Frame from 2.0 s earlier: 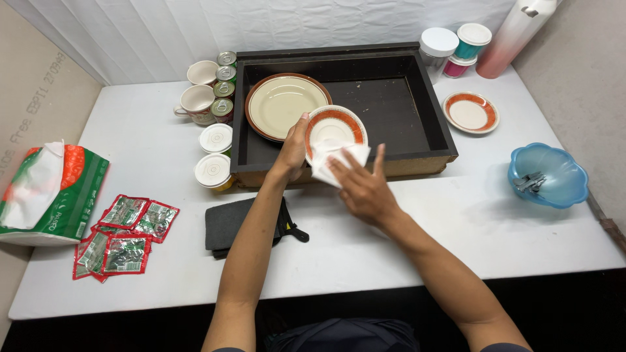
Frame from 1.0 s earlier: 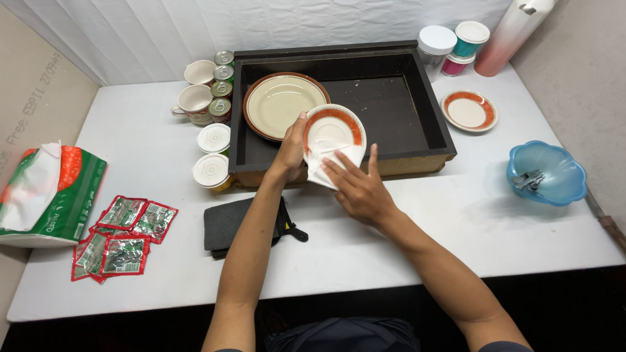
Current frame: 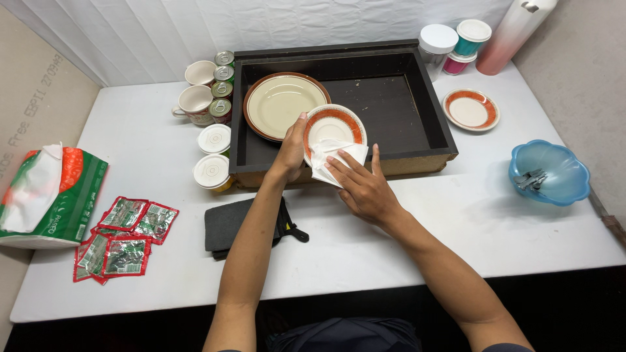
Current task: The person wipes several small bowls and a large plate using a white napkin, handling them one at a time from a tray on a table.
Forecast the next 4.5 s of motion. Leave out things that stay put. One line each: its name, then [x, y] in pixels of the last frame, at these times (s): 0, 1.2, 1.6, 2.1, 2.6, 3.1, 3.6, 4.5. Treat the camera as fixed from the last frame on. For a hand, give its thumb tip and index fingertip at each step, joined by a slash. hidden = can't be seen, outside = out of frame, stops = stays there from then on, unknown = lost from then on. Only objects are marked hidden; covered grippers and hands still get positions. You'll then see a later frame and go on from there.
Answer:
white paper napkin: [337, 163] [341, 158] [357, 141] [356, 142] [350, 150] [353, 148] stops
right hand: [338, 190]/[328, 169] [339, 186]/[331, 164] [353, 167]/[349, 147] [351, 169]/[346, 150] [346, 176]/[339, 156] [347, 174]/[341, 156] stops

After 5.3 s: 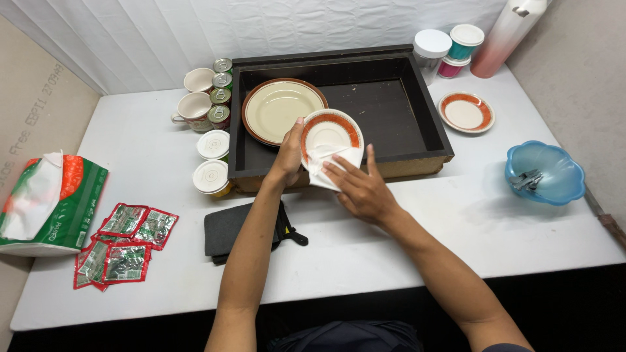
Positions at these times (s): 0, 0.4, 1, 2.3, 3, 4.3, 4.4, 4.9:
small white bowl with orange rim: [332, 141] [331, 142] [331, 141] [347, 112] [310, 98] [325, 106] [318, 104] [317, 106]
white paper napkin: [334, 167] [339, 162] [337, 164] [332, 102] [328, 120] [327, 114] [319, 124] [319, 126]
left hand: [299, 120]/[321, 124] [300, 121]/[321, 124] [300, 120]/[320, 124] [303, 100]/[330, 98] [278, 91]/[296, 76] [287, 94]/[306, 82] [281, 94]/[304, 85] [280, 95]/[307, 91]
right hand: [339, 187]/[326, 169] [340, 184]/[332, 165] [340, 188]/[329, 169] [327, 126]/[325, 104] [329, 138]/[319, 115] [322, 138]/[318, 113] [321, 143]/[315, 119] [331, 147]/[312, 121]

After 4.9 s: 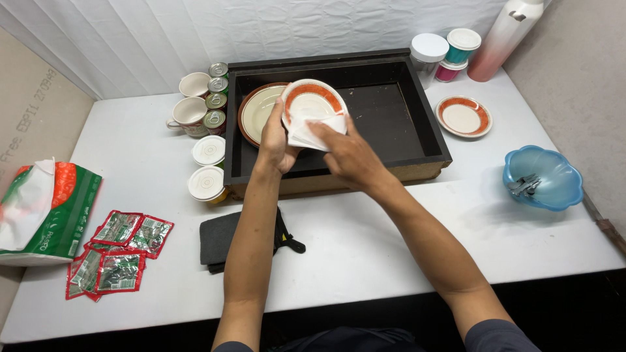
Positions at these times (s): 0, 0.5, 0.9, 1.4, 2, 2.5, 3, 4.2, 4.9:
small white bowl with orange rim: [314, 110] [304, 111] [311, 114] [330, 132] [310, 115] [326, 136] [302, 123] [318, 129] [325, 136]
white paper napkin: [316, 131] [323, 128] [327, 121] [340, 102] [320, 124] [333, 108] [327, 116] [336, 108] [329, 110]
left hand: [277, 100]/[304, 95] [269, 100]/[294, 92] [276, 102]/[301, 96] [290, 105]/[319, 112] [274, 105]/[287, 85] [286, 104]/[313, 99] [267, 100]/[294, 100] [283, 103]/[306, 99] [294, 109]/[312, 111]
right hand: [329, 153]/[310, 126] [333, 146]/[312, 126] [336, 143]/[318, 121] [348, 131]/[336, 102] [328, 147]/[314, 123] [339, 135]/[330, 109] [335, 143]/[321, 120] [335, 137]/[326, 112] [337, 138]/[326, 113]

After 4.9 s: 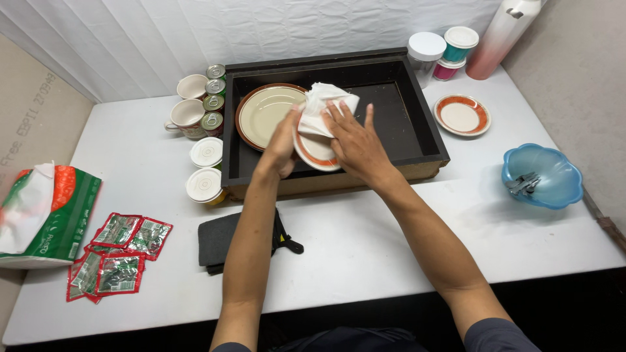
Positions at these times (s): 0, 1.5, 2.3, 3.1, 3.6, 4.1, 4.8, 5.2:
small white bowl with orange rim: [323, 135] [343, 126] [319, 117] [339, 126] [305, 116] [333, 131] [319, 131] [316, 124]
white paper napkin: [327, 109] [370, 81] [317, 120] [308, 123] [324, 108] [345, 92] [320, 111] [329, 103]
left hand: [292, 108]/[310, 110] [307, 129]/[324, 132] [292, 129]/[306, 122] [306, 134]/[321, 130] [272, 129]/[290, 120] [293, 130]/[314, 127] [282, 131]/[301, 123] [281, 130]/[300, 122]
right hand: [335, 137]/[324, 112] [373, 94]/[365, 96] [333, 138]/[311, 120] [319, 151]/[306, 129] [332, 133]/[321, 110] [355, 112]/[347, 103] [325, 139]/[316, 111] [336, 130]/[330, 105]

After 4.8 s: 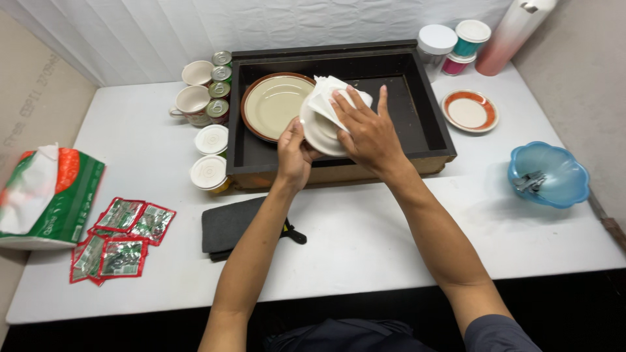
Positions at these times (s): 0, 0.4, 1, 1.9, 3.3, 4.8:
small white bowl with orange rim: [333, 121] [331, 114] [332, 109] [329, 108] [352, 130] [340, 117]
white paper napkin: [335, 101] [345, 93] [332, 111] [359, 88] [330, 105] [367, 72]
left hand: [296, 119]/[315, 113] [294, 119]/[314, 112] [291, 118]/[312, 109] [291, 117]/[310, 107] [321, 120]/[340, 118] [310, 104]/[333, 108]
right hand: [339, 129]/[331, 100] [351, 121]/[346, 95] [333, 140]/[321, 113] [368, 106]/[362, 87] [345, 127]/[334, 99] [382, 92]/[393, 65]

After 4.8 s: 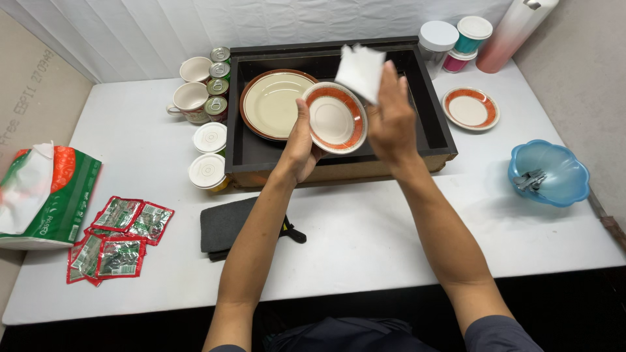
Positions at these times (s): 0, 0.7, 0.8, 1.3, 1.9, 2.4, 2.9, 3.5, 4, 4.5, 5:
small white bowl with orange rim: [334, 117] [329, 118] [310, 109] [300, 107] [301, 108] [301, 111] [323, 127] [298, 111] [303, 116] [345, 109] [329, 102]
white paper napkin: [360, 71] [320, 119] [313, 131] [316, 122] [307, 136] [325, 123] [331, 109] [335, 115] [317, 127] [393, 103] [362, 83]
left hand: [303, 104]/[326, 108] [283, 103]/[321, 107] [262, 100]/[309, 102] [251, 98]/[297, 95] [247, 99]/[294, 94] [252, 97]/[299, 96] [271, 102]/[315, 104] [249, 98]/[295, 93] [247, 103]/[297, 101] [303, 106]/[323, 103] [290, 104]/[310, 96]
right hand: [375, 92]/[385, 64] [318, 143]/[310, 120] [319, 153]/[304, 129] [324, 147]/[309, 121] [325, 152]/[299, 138] [320, 154]/[308, 128] [325, 141]/[313, 116] [328, 145]/[320, 120] [312, 163]/[303, 130] [374, 103]/[358, 95] [362, 98]/[364, 78]

